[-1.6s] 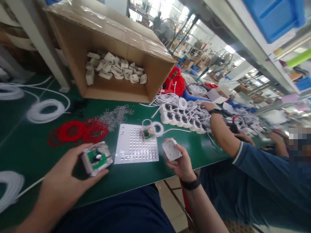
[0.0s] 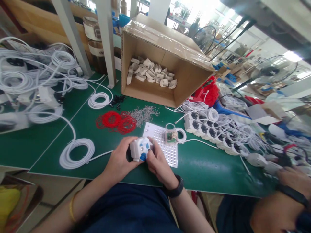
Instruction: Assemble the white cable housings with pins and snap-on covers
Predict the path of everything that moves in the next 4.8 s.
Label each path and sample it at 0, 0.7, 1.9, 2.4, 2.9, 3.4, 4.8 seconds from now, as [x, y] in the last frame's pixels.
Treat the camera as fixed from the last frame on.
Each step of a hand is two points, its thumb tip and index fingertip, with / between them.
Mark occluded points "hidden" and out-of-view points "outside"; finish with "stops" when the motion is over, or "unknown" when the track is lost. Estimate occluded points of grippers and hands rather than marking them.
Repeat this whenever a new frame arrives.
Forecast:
white housing with circuit board and coiled cable: [136, 151] [139, 149] [133, 152] [133, 152] [133, 152] [133, 159] hidden
white snap-on cover: [142, 148] [140, 143] [134, 157] [134, 157] [134, 157] [134, 165] hidden
dark metal tweezers: hidden hidden [156, 109] [154, 133] [148, 135] [142, 147] hidden
left hand: [141, 158]/[138, 140] [133, 146]/[133, 132] [147, 111]/[144, 110] [120, 115]/[122, 112] [121, 145]/[121, 147] [120, 149]/[123, 150] unknown
right hand: [144, 154]/[144, 140] [140, 154]/[142, 142] [157, 112]/[155, 112] [147, 140]/[146, 139] [141, 142]/[139, 142] [141, 149]/[134, 149] unknown

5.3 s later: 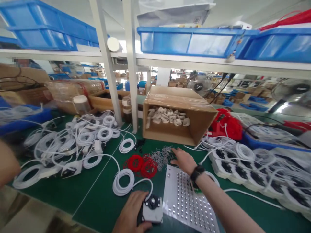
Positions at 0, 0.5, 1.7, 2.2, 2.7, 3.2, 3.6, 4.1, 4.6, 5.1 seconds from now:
white housing with circuit board and coiled cable: [153, 208] hidden [154, 195] [154, 195] [154, 195] [156, 195] [156, 195] [156, 194] [154, 197] [153, 195]
dark metal tweezers: hidden hidden [173, 197] [163, 207] [169, 212] [163, 205] [161, 203] [160, 200] [159, 199] [156, 196]
right hand: [175, 162]/[172, 154] [175, 152]/[172, 152] [167, 203]/[165, 203] [166, 208]/[162, 211] [169, 210]/[161, 206] [162, 209]/[160, 184] [162, 207]/[159, 185] [162, 208]/[158, 186] [162, 207]/[158, 183] [164, 202]/[152, 183]

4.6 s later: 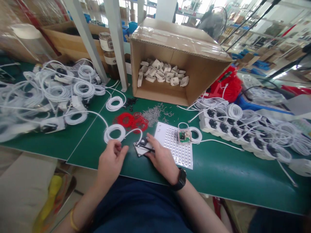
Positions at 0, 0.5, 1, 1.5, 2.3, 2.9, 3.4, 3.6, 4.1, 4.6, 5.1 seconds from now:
white housing with circuit board and coiled cable: [143, 148] [143, 145] [148, 145] [224, 164] [269, 165] stops
white snap-on cover: [142, 153] [142, 151] [145, 150] [221, 166] [265, 168] stops
white housing with circuit board and coiled cable: [184, 137] [184, 137] [184, 137] [184, 137] [184, 137] [245, 101] [187, 118] [169, 123] [131, 135] [143, 148] [144, 146]
dark metal tweezers: [147, 148] [145, 146] [152, 147] [240, 174] [242, 161] [221, 148] [234, 155] [226, 156] [176, 148] [151, 115] [135, 96]
left hand: [128, 146]/[122, 146] [106, 133]/[106, 130] [69, 100]/[60, 82] [302, 122]/outside [182, 143]/[180, 127] [266, 114]/[244, 99] unknown
right hand: [149, 153]/[147, 137] [152, 150]/[141, 137] [148, 151]/[146, 139] [227, 177]/[244, 166] [236, 154]/[230, 151] [210, 149]/[227, 136] [229, 153]/[228, 145] [220, 154]/[217, 146] [167, 149]/[163, 142] [145, 118]/[143, 120] [139, 102]/[138, 102]

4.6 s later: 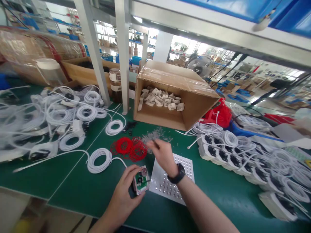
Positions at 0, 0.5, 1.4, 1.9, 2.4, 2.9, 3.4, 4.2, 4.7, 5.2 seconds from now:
white housing with circuit board and coiled cable: [141, 181] [141, 178] [140, 180] [138, 181] [142, 180] [147, 208] [149, 205] [149, 205] [149, 205] [148, 178]
dark metal tweezers: [150, 142] [135, 121] [146, 178] [138, 178] [174, 179] [201, 190] [187, 195] stops
left hand: [139, 189]/[142, 170] [140, 187]/[139, 165] [144, 188]/[139, 167] [142, 187]/[140, 168] [145, 192]/[140, 168] [145, 231]/[158, 199] [147, 223]/[159, 200] [149, 224]/[161, 199] [149, 223]/[161, 200] [152, 195]/[148, 165]
right hand: [145, 145]/[142, 147] [138, 127]/[137, 126] [143, 181]/[139, 182] [143, 179]/[142, 178] [175, 180]/[174, 168] [203, 178]/[185, 180] [174, 185]/[174, 188] [173, 187]/[172, 190] [173, 187]/[172, 191] [175, 187]/[177, 189]

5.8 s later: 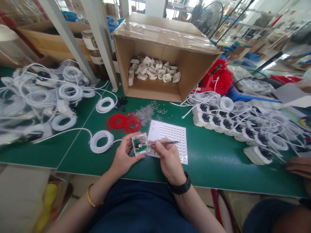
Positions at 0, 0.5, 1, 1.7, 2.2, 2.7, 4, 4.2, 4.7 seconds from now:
white housing with circuit board and coiled cable: [140, 144] [140, 144] [139, 145] [141, 145] hidden hidden [148, 146] stops
white snap-on cover: hidden hidden hidden hidden hidden [176, 134] [156, 141] [152, 142] [152, 143]
dark metal tweezers: [165, 143] [164, 143] [161, 144] [202, 119] [186, 119] [176, 118] hidden hidden hidden
left hand: [144, 156]/[137, 135] [145, 156]/[137, 135] [144, 156]/[136, 136] [141, 152]/[141, 145] unknown
right hand: [156, 142]/[158, 144] [154, 142]/[155, 143] [152, 143]/[154, 144] [180, 112]/[175, 107] [162, 77]/[164, 77] [173, 119]/[178, 129] [155, 137]/[150, 132] [153, 140]/[147, 134] [152, 141]/[147, 135]

